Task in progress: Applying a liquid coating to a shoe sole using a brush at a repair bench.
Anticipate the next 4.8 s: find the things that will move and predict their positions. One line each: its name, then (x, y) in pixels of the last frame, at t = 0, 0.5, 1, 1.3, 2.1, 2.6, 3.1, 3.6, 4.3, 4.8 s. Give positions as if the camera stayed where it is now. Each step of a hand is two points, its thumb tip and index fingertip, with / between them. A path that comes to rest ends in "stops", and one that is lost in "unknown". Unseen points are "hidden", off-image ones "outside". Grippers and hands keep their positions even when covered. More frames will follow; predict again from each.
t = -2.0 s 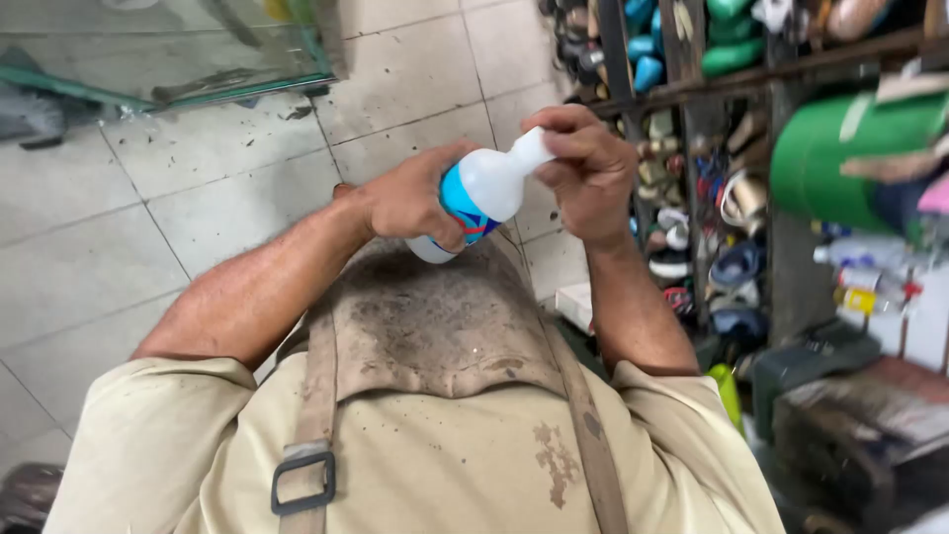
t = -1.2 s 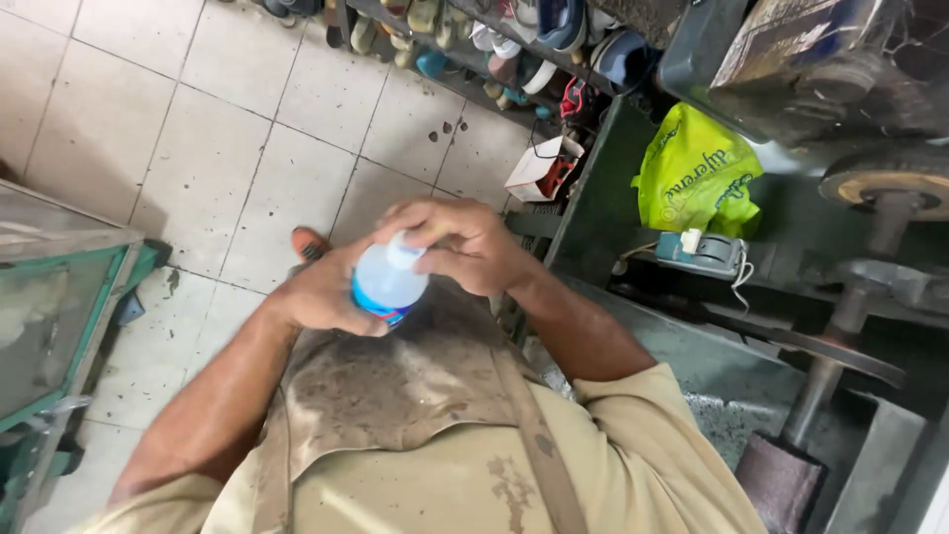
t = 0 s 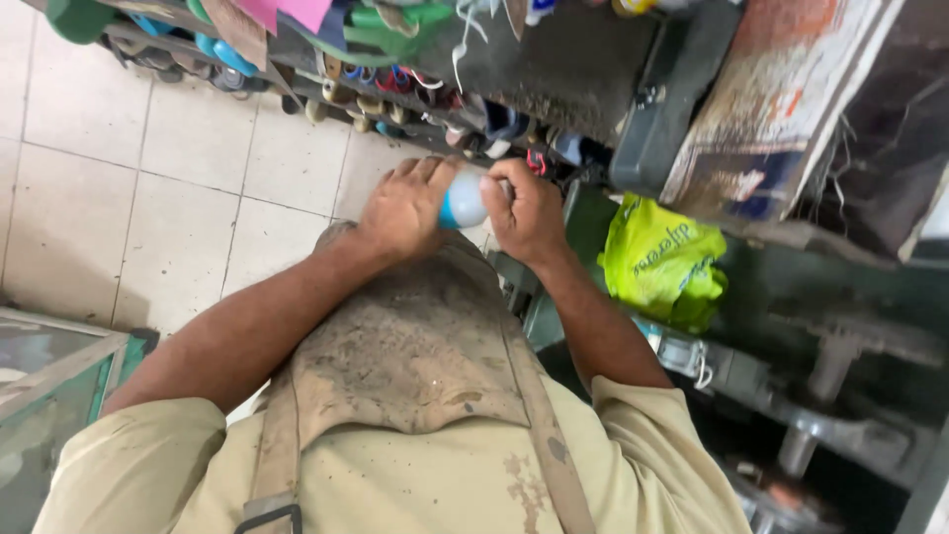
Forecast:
white plastic bottle with blue label: (463, 200) (499, 18) (483, 20) hidden hidden hidden hidden hidden hidden hidden
left hand: (451, 216)/(459, 164) (353, 262)/(314, 229) (319, 387)/(301, 389) (236, 448)/(218, 447) outside outside outside outside unknown
right hand: (486, 178)/(492, 176) (507, 24)/outside (492, 127)/(502, 113) (321, 226)/(319, 216) outside outside (9, 114)/(13, 101) outside outside outside

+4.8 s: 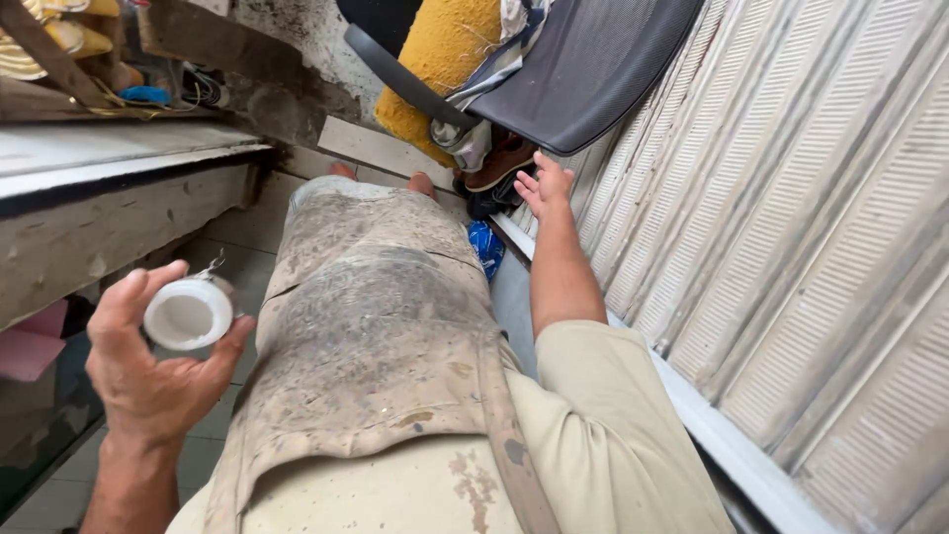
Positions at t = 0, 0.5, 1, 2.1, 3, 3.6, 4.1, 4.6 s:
small white plastic jar: (188, 314) (154, 252) (31, 175) outside outside outside outside outside
black office chair: (512, 67) (530, 35) outside outside outside outside outside outside
left hand: (245, 318)/(138, 277) (217, 261)/(99, 222) (133, 195)/outside outside outside outside outside outside
right hand: (537, 152)/(555, 161) (571, 128)/(572, 134) (593, 110)/(618, 115) outside outside outside unknown

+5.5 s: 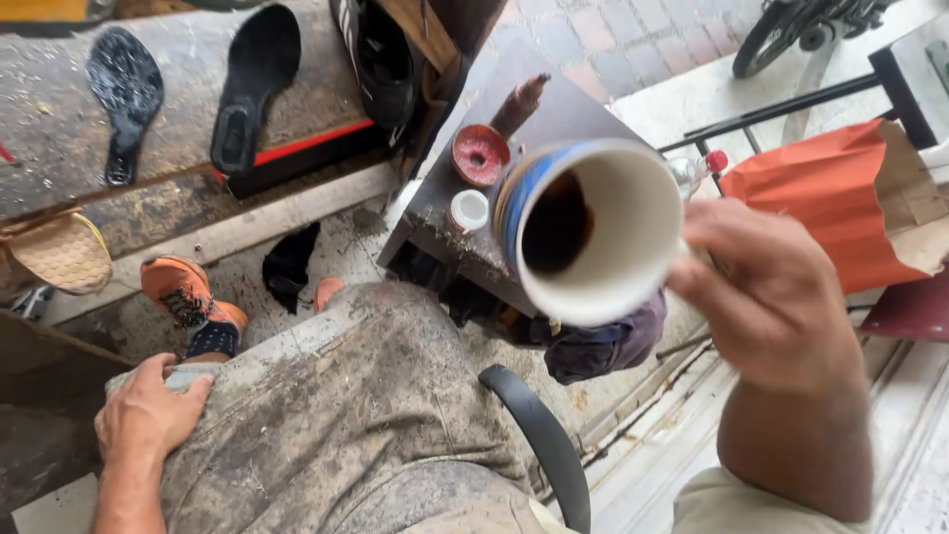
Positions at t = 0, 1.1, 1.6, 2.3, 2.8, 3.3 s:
blue patterned mug: (589, 230) hidden hidden (683, 184) (591, 185) (563, 175)
left hand: (205, 375)/(167, 358) (207, 357)/(172, 351) (218, 346)/(183, 341) (199, 374)/(170, 360) (198, 385)/(168, 371) (193, 390)/(166, 375)

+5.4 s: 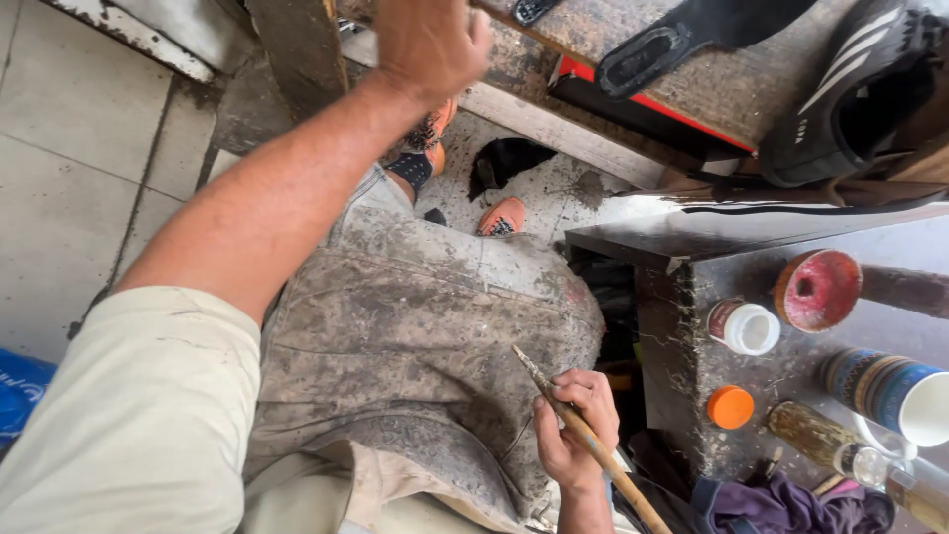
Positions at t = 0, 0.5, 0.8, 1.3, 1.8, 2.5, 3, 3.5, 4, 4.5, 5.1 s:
long wooden-handled brush: (596, 448) (653, 471) outside outside outside (874, 521) (855, 493) outside (610, 458) (615, 489) outside
black shoe sole: hidden hidden hidden (367, 169) (402, 277) (414, 282) (409, 285) (510, 297) (529, 258) (546, 262) (547, 257)
right hand: (543, 397)/(553, 395) (552, 384)/(561, 385) (605, 430)/(618, 434) (820, 411)/(849, 411) (785, 353)/(794, 342) (833, 389)/(810, 406) (799, 383)/(812, 392) (636, 404)/(685, 402) (571, 363)/(606, 353) (552, 356)/(586, 352) (549, 378)/(578, 398)

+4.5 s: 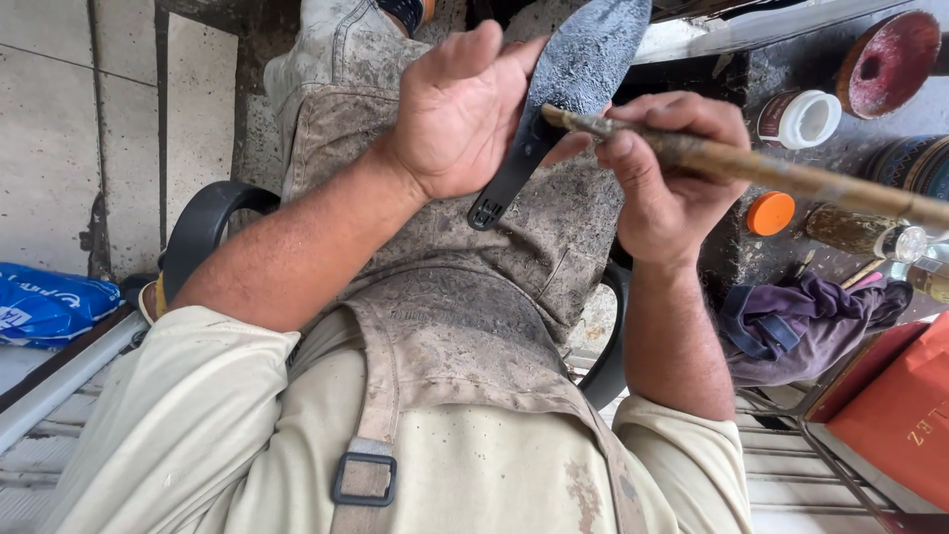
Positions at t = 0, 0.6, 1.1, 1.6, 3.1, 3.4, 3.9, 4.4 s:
long wooden-handled brush: (764, 171) (783, 225) (777, 198) (801, 210) (745, 342) (764, 368) (789, 347) (744, 394)
black shoe sole: (568, 92) (574, 84) (586, 108) (586, 110) (621, 152) (640, 117) (660, 90) (632, 53)
left hand: (493, 37)/(616, 44) outside/(611, 31) (425, 9)/(628, 50) (432, 11)/(586, 58) (509, 102)/(634, 139) (509, 52)/(646, 73) (544, 41)/(682, 84) (611, 56)/(661, 26)
right hand: (619, 133)/(660, 119) (616, 158)/(651, 173) (626, 142)/(669, 149) (675, 152)/(718, 155) (614, 245)/(625, 257) (622, 257)/(627, 277) (649, 241)/(675, 260) (611, 253)/(623, 264)

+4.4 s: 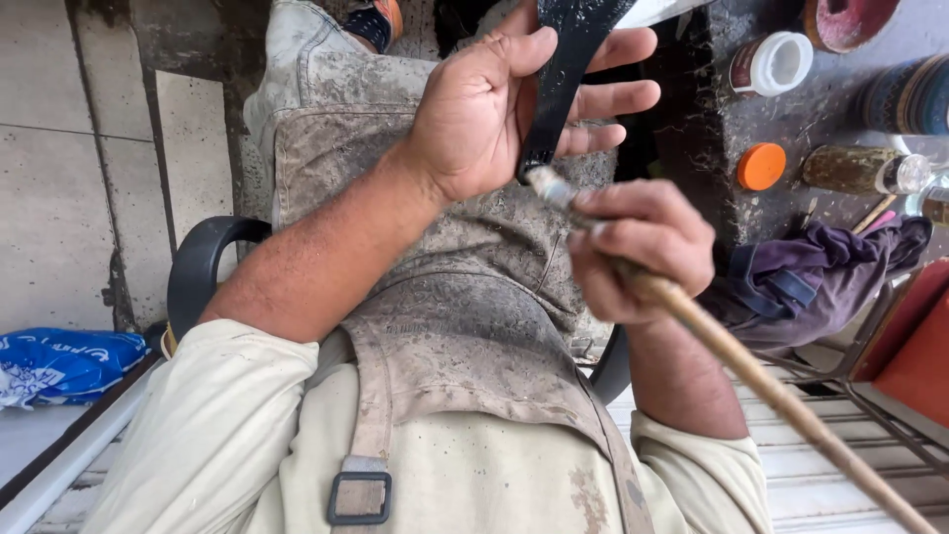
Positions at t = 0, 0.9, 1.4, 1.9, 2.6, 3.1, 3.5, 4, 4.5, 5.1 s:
long wooden-handled brush: (734, 353) (757, 273) (731, 338) (698, 352) (741, 340) (721, 324) (738, 313) outside outside outside
black shoe sole: (572, 33) (564, 28) (552, 32) (542, 26) (559, 34) (586, 66) (585, 88) (526, 124) (503, 120) (495, 119)
left hand: (551, 39)/(597, 2) (539, 32)/outside (529, 41)/(546, 12) (523, 34)/outside (527, 70)/(556, 7) (489, 53)/(591, 63) (496, 74)/(581, 105) (449, 100)/(543, 87) (447, 132)/(521, 93) (446, 125)/(513, 79)
right hand: (583, 232)/(597, 241) (603, 221)/(635, 225) (609, 225)/(635, 234) (571, 244)/(586, 258) (590, 240)/(602, 248) (558, 201)/(573, 211) (594, 174)/(598, 195) (829, 122)/(840, 144) (823, 78)/(846, 62) (853, 89)/(878, 95)

